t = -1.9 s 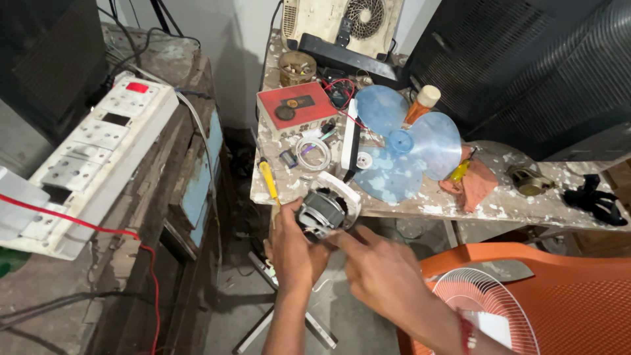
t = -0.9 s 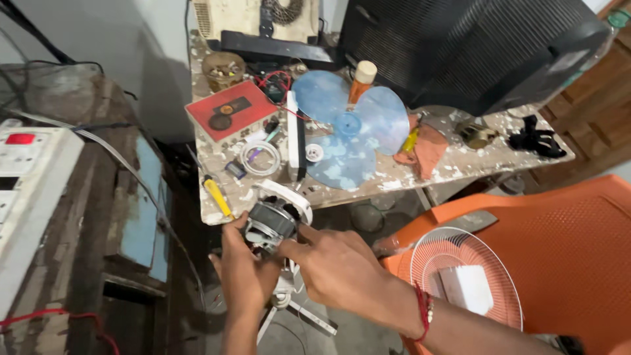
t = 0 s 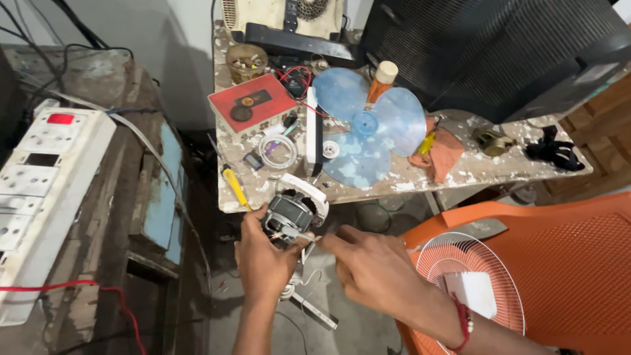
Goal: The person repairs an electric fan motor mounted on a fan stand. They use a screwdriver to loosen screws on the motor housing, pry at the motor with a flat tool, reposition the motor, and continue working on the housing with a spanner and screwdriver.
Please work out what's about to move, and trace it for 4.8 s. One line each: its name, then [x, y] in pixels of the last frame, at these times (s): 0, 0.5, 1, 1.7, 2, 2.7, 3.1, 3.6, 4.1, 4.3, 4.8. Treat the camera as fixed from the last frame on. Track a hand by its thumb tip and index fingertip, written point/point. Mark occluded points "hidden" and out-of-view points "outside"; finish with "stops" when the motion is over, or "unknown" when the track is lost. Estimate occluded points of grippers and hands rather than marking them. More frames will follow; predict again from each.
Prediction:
fan motor with white housing: [291, 214] [298, 214] [302, 214] [310, 226] [309, 219] [301, 208] [305, 206] stops
grey toothbrush-like tool: [312, 238] [313, 239] [317, 240] [328, 236] [330, 231] [319, 210] [324, 223] [335, 217] [334, 215] [335, 221] [336, 214]
left hand: [312, 238]/[265, 209] [316, 240]/[271, 213] [319, 242]/[274, 215] [315, 254]/[287, 236] [319, 244]/[283, 223] [311, 228]/[278, 218] [316, 234]/[265, 210] [327, 231]/[264, 192] [344, 231]/[263, 192] [342, 232]/[262, 191] [339, 233]/[262, 192]
right hand: [344, 271]/[323, 243] [344, 269]/[328, 243] [354, 270]/[338, 247] [353, 256]/[338, 235] [363, 247]/[357, 235] [353, 222]/[334, 211] [357, 230]/[342, 221] [369, 215]/[343, 206] [369, 213]/[338, 205] [371, 213]/[341, 205] [370, 206]/[341, 202]

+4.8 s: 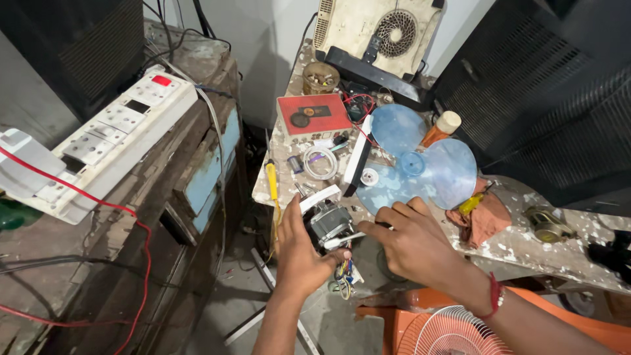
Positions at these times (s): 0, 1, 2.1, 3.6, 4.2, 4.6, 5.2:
grey toothbrush-like tool: [353, 237] [342, 225] [354, 193] [336, 193] [324, 193] [326, 193] [328, 184]
left hand: [350, 258]/[292, 193] [347, 259]/[293, 195] [345, 259]/[297, 196] [298, 210]/[291, 201] [297, 213]/[288, 205] [305, 226]/[295, 208] [306, 192]/[306, 191]
right hand: [389, 242]/[361, 227] [380, 241]/[356, 217] [381, 191]/[367, 186] [304, 223]/[344, 208] [310, 232]/[335, 205] [320, 230]/[333, 193] [324, 221]/[335, 183]

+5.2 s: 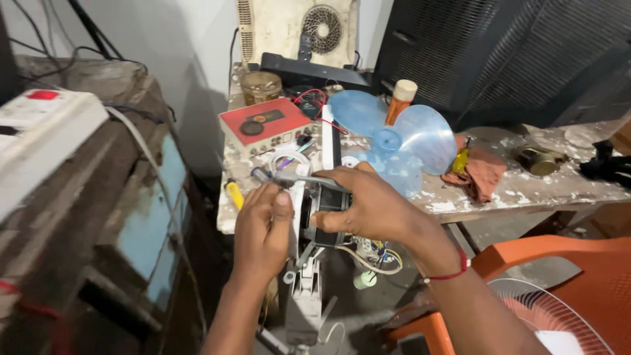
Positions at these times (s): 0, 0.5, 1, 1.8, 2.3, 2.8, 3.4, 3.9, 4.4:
fan motor with white housing: [323, 211] [313, 195] [337, 181] [332, 178] [329, 179] [322, 169] [333, 176] [337, 182] [323, 169]
grey toothbrush-like tool: [308, 180] [315, 148] [411, 219] [351, 220] [347, 223] [352, 211] [365, 230] [375, 233] [372, 222]
left hand: [285, 193]/[284, 199] [266, 167]/[290, 153] [290, 155]/[303, 148] [301, 162]/[301, 143] [315, 172]/[297, 143] [308, 164]/[282, 130] [321, 177]/[293, 138] [329, 183]/[296, 144] [316, 170]/[283, 129]
right hand: [319, 225]/[316, 178] [301, 195]/[327, 160] [419, 252]/[424, 234] [353, 246]/[360, 244] [351, 255]/[356, 251] [351, 246]/[349, 247] [364, 259]/[354, 261] [377, 253]/[376, 247] [394, 243]/[396, 229]

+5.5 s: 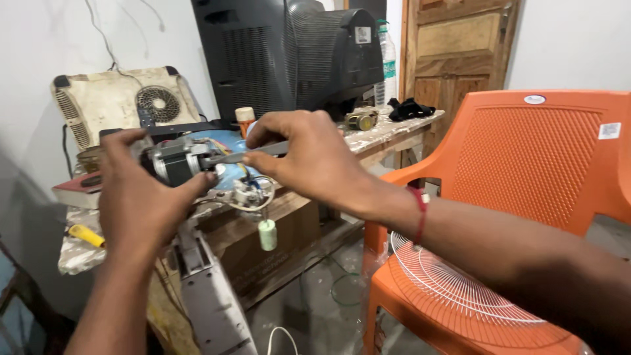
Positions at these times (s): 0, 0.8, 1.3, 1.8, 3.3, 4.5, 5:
grey toothbrush-like tool: [251, 154] [256, 136] [245, 125] [235, 108] [237, 209] [235, 211] [227, 213]
left hand: [211, 180]/[135, 138] [219, 180]/[146, 135] [217, 186]/[146, 136] [216, 189]/[154, 138] [215, 189]/[154, 137] [190, 182]/[144, 133] [186, 183]/[138, 134]
right hand: [246, 158]/[249, 141] [263, 128]/[264, 124] [251, 106]/[247, 106] [236, 83]/[236, 86] [242, 237]/[235, 232] [246, 232]/[236, 239] [238, 236]/[223, 245]

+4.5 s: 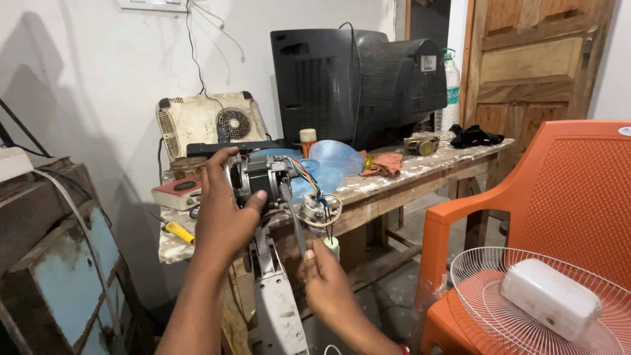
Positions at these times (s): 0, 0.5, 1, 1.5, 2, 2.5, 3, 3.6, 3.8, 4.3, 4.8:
grey toothbrush-like tool: [297, 225] [290, 225] [294, 217] [299, 222] [294, 237] [290, 201] [288, 204] [287, 189] [287, 212] [288, 204] [290, 189]
right hand: [305, 246]/[295, 251] [299, 248]/[284, 255] [303, 236]/[290, 235] [307, 237]/[292, 239] [305, 259]/[288, 263] [304, 240]/[302, 229] [302, 233]/[301, 226] [297, 222]/[296, 221] [299, 248]/[298, 234] [297, 236]/[301, 231] [304, 225]/[304, 220]

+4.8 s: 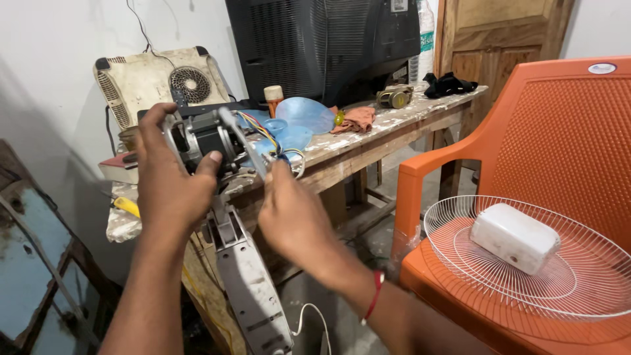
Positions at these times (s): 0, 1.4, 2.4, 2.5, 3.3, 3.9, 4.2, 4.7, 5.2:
grey toothbrush-like tool: [250, 151] [261, 140] [257, 159] [254, 163] [266, 158] [259, 160] [250, 167] [280, 162] [257, 198]
left hand: [216, 158]/[168, 108] [221, 167]/[176, 105] [202, 173]/[175, 103] [192, 167]/[177, 105] [185, 158]/[174, 107] [193, 149]/[167, 105] [182, 149]/[167, 109] [175, 147]/[165, 106] [175, 151]/[146, 118]
right hand: [270, 188]/[270, 183] [289, 135]/[288, 134] [294, 156]/[291, 151] [289, 163]/[287, 156] [300, 156]/[294, 145] [293, 158]/[287, 148] [292, 157]/[281, 150] [311, 161]/[318, 153] [277, 206]/[287, 211]

